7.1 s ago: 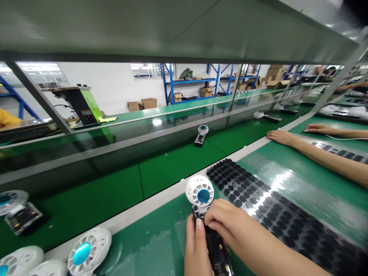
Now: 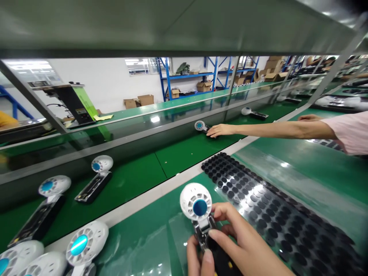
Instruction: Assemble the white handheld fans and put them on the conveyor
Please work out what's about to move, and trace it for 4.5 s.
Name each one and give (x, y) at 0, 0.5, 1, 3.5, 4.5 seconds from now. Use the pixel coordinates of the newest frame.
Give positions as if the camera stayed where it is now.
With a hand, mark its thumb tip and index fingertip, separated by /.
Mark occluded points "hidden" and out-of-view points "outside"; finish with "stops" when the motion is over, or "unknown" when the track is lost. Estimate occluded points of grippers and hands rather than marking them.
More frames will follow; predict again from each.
white handheld fan with black handle: (204, 228) (179, 181) (165, 154) stops
white handheld fan with black handle: (95, 180) (95, 180) (95, 180) (198, 240) (198, 225)

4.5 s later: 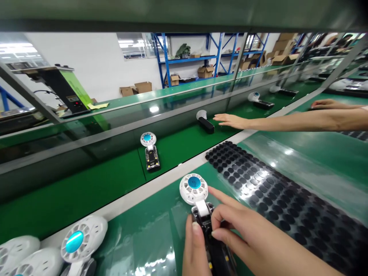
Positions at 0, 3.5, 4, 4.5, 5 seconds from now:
white handheld fan with black handle: (203, 220) (165, 114) stops
white handheld fan with black handle: (151, 151) (151, 151) (151, 151) (209, 122) (170, 212)
clear sheet of black round pads: hidden (259, 189) (244, 198) (225, 210) (202, 224)
right hand: (211, 237)/(215, 241) (245, 212)/(240, 194) (224, 152)/(220, 142) (211, 130)/(213, 126) (204, 238)/(192, 220)

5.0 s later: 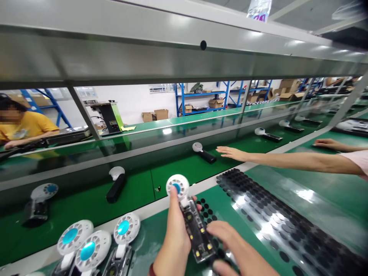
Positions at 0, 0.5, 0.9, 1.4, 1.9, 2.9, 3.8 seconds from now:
white handheld fan with black handle: (190, 217) (186, 209) (187, 208) stops
left hand: (175, 185)/(194, 195) (174, 188)/(193, 198) (177, 188)/(194, 199) (177, 188)/(195, 200) (176, 189)/(195, 201) (180, 189)/(186, 189) (181, 191)/(189, 191)
right hand: (216, 245)/(207, 227) (204, 201)/(204, 202) (211, 201)/(207, 204) (209, 200)/(205, 205) (206, 199)/(205, 202) (196, 208)/(196, 212) (194, 210)/(191, 191)

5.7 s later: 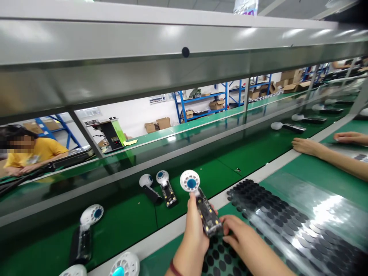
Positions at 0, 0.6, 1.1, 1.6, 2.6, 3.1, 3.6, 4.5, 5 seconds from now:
white handheld fan with black handle: hidden (202, 227) (202, 227) (205, 227) (208, 227) (210, 227) (193, 217) (198, 168) (216, 164)
white handheld fan with black handle: (150, 189) (150, 189) (150, 189) (150, 189) (150, 189) (150, 189) (194, 166) (219, 183) (201, 213)
right hand: (230, 238)/(228, 239) (206, 220)/(211, 226) (206, 221)/(210, 228) (209, 225)/(210, 221) (216, 211)/(215, 210) (222, 207)/(217, 208) (200, 171)/(202, 166) (227, 205)/(228, 192) (212, 231)/(207, 212)

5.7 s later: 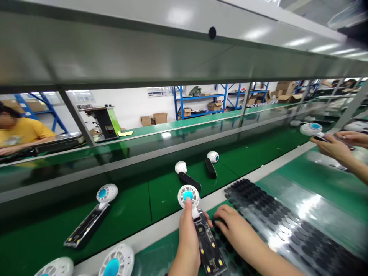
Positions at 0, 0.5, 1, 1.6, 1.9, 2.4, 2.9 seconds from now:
white handheld fan with black handle: (201, 228) (200, 229) (201, 231) (201, 229) (201, 228) (204, 218) (202, 209)
left hand: (188, 196)/(204, 212) (189, 198)/(204, 215) (190, 199)/(201, 208) (192, 198)/(204, 207) (192, 199)/(203, 206) (204, 205)/(194, 194) (202, 203)/(194, 195)
right hand: (220, 220)/(214, 222) (218, 222)/(212, 224) (211, 223)/(212, 230) (210, 227)/(211, 234) (211, 229)/(209, 234) (207, 215)/(202, 206) (214, 200)/(206, 199)

